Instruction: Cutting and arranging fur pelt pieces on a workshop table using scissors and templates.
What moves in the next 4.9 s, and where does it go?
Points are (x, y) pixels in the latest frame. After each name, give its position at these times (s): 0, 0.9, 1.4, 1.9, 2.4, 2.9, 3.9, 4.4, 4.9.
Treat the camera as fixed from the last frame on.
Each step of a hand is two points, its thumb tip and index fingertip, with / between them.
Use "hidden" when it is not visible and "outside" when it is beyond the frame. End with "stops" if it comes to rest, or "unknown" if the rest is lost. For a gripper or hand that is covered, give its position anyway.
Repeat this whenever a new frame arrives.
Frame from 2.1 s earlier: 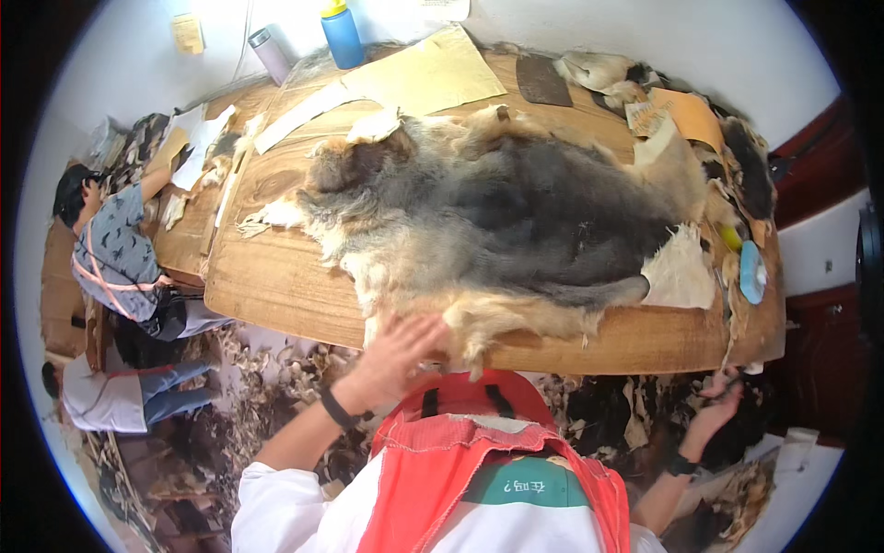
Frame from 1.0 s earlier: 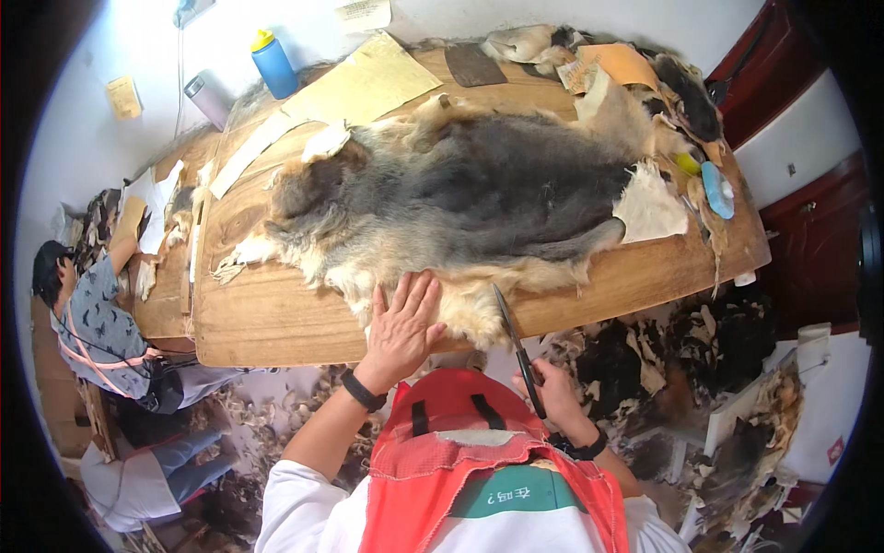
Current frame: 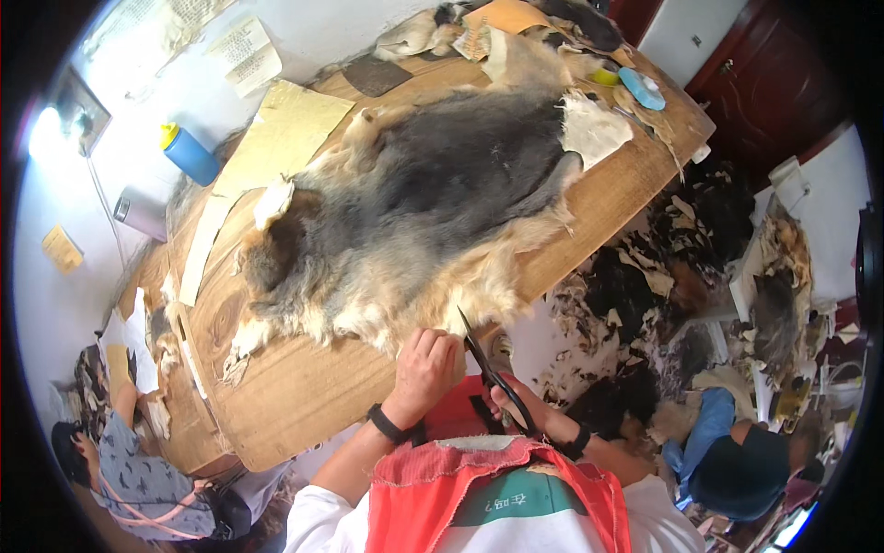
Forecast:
large grey and tan fur pelt: (421, 207) (424, 203) (430, 201) (427, 200) (424, 202) (426, 203) (426, 209) (414, 209) (400, 218)
black scissors: (490, 373) (474, 350) (509, 397) (483, 369) (484, 351) (485, 339) (568, 266) (535, 242) (510, 222)
left hand: (453, 349)/(456, 341) (455, 345)/(450, 343) (472, 327)/(471, 309) (466, 324)/(472, 318) (467, 329)/(473, 324) (464, 331)/(470, 324) (481, 311)/(477, 297) (483, 299)/(479, 293) (494, 300)/(486, 290)
right hand: (485, 390)/(489, 403) (468, 352)/(474, 384) (502, 414)/(503, 415) (480, 373)/(472, 397) (486, 351)/(471, 385) (495, 329)/(474, 365) (579, 266)/(602, 281) (540, 244)/(565, 241) (518, 231)/(534, 210)

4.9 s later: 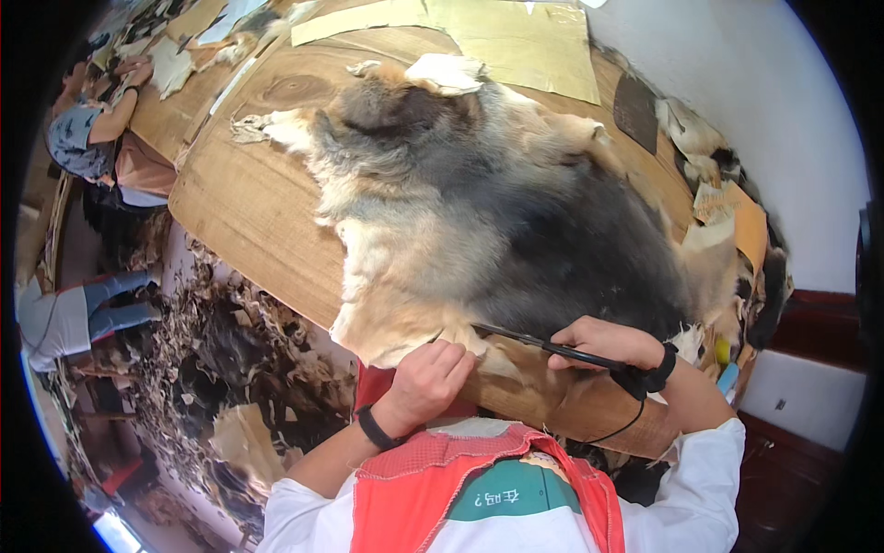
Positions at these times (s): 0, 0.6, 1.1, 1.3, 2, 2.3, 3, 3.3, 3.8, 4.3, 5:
large grey and tan fur pelt: (504, 228) (492, 229) (495, 228) (491, 231) (420, 338) (420, 338) (420, 338) (502, 222) (517, 237) (507, 235) (453, 178)
black scissors: (550, 347) (550, 328) (549, 329) (558, 331) (604, 313) (604, 311) (599, 308) (592, 317) (595, 315) (601, 335) (295, 219)
left hand: (462, 367)/(468, 357) (450, 376)/(455, 364) (444, 381)/(452, 368) (412, 404)/(416, 394) unknown
right hand: (544, 367)/(571, 362) (552, 347)/(583, 336) (548, 346)/(581, 340) (560, 364)/(586, 333) (592, 324)/(615, 332) (592, 323)/(616, 330) (589, 322)/(613, 327) (589, 340)/(605, 337) (593, 339)/(607, 335) (594, 348)/(606, 353) (297, 220)/(287, 249)

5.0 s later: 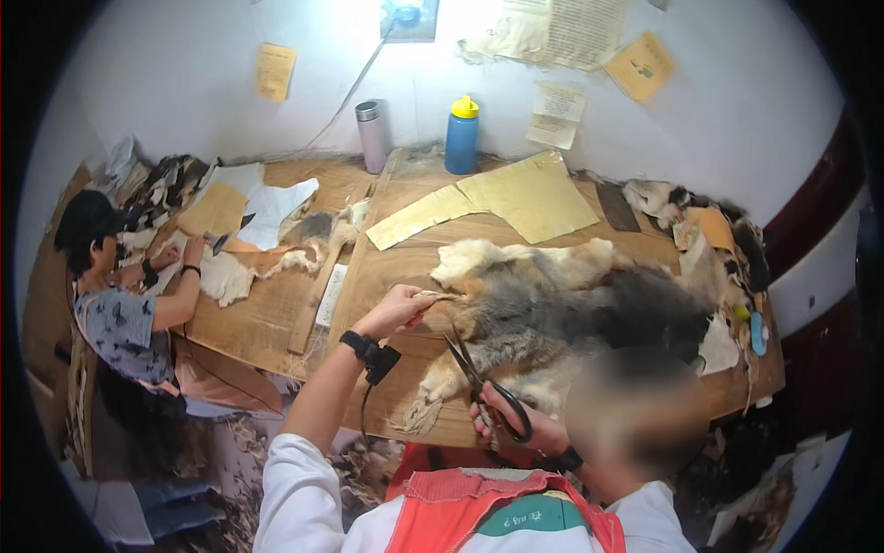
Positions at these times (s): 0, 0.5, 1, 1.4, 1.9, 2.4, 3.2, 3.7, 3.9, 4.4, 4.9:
black scissors: (482, 387) (472, 362) (536, 435) (533, 450) (477, 421) (480, 413) (587, 379) (641, 374) (636, 377) (637, 379) (616, 368)
small tan fur scrap: hidden (424, 307) (362, 358) (362, 358) (362, 358) (362, 358) hidden hidden hidden hidden hidden
left hand: (437, 299)/(426, 312) (429, 310)/(422, 322) (464, 403)/(444, 395) (444, 382)/(439, 387) (439, 388)/(442, 383) (423, 395)/(426, 389) (364, 407)/(358, 397) (473, 367)/(457, 343) (479, 355)/(461, 328) (483, 351)/(468, 342) (459, 348)/(451, 347)
right hand: (491, 385)/(479, 411) (460, 369)/(471, 387) (531, 456)/(542, 455) (529, 462)/(535, 469) (470, 435)/(479, 450) (471, 430)/(482, 443) (575, 398)/(593, 395) (633, 384)/(645, 382) (634, 385)/(644, 382) (637, 383)/(645, 377) (614, 387)/(624, 382)

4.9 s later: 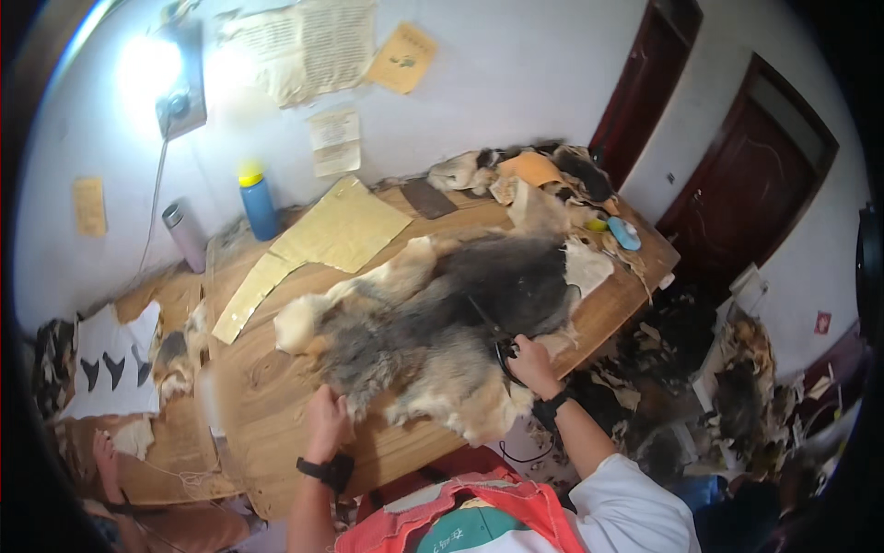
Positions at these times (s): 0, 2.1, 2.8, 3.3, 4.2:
large grey and tan fur pelt: (449, 318) (471, 318) (443, 342) (415, 351) (359, 347)
left hand: (345, 398)/(338, 401) (347, 307)/(337, 315) (346, 355)/(302, 337) (331, 366)/(313, 341) (396, 376)/(404, 352)
right hand: (509, 356)/(515, 345) (587, 276)/(577, 264) (408, 308)/(384, 285) (397, 318)/(373, 291) (401, 282)/(387, 264)

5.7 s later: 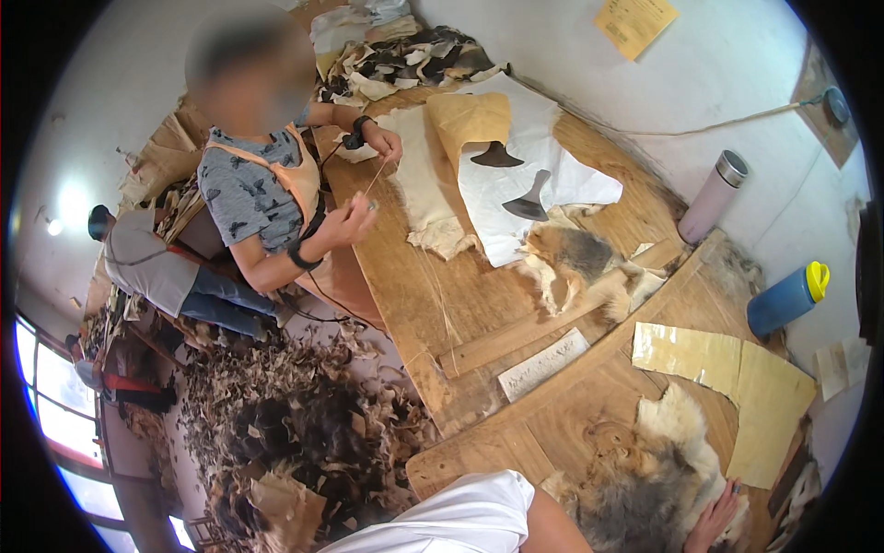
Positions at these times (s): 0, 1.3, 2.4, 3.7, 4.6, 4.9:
large grey and tan fur pelt: (642, 505) outside outside outside outside outside
left hand: outside outside/(578, 536) (638, 422)/(644, 418) (542, 503)/(572, 471) (552, 504)/(544, 508) (589, 518)/(590, 506)
right hand: (711, 501)/(732, 481) outside outside unknown

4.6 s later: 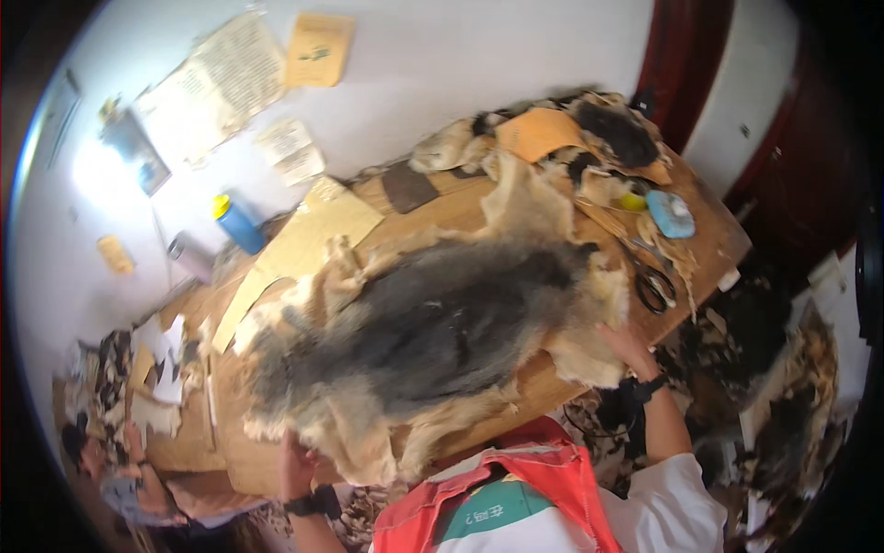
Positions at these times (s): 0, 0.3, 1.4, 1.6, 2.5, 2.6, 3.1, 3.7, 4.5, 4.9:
large grey and tan fur pelt: (435, 325) (433, 332) (410, 323) (419, 318) (446, 327) (433, 324) (415, 345) (402, 345) (379, 356) (373, 357)
left hand: (286, 426)/(298, 432) (275, 406)/(282, 403) (309, 376)/(282, 359) (335, 416)/(304, 397) (426, 456)/(417, 411) (432, 450)/(425, 409) (417, 450)/(413, 419) (377, 466)/(349, 430) (312, 382)/(290, 355) (353, 436)/(337, 399)
right hand: (597, 327)/(610, 323) (608, 291)/(608, 282) (589, 271)/(598, 246) (617, 321)/(628, 290) (571, 309)/(565, 295) (554, 286)/(545, 269) (507, 344)/(485, 302) (369, 343)/(347, 337) (453, 393)/(430, 351) (429, 390)/(413, 355)

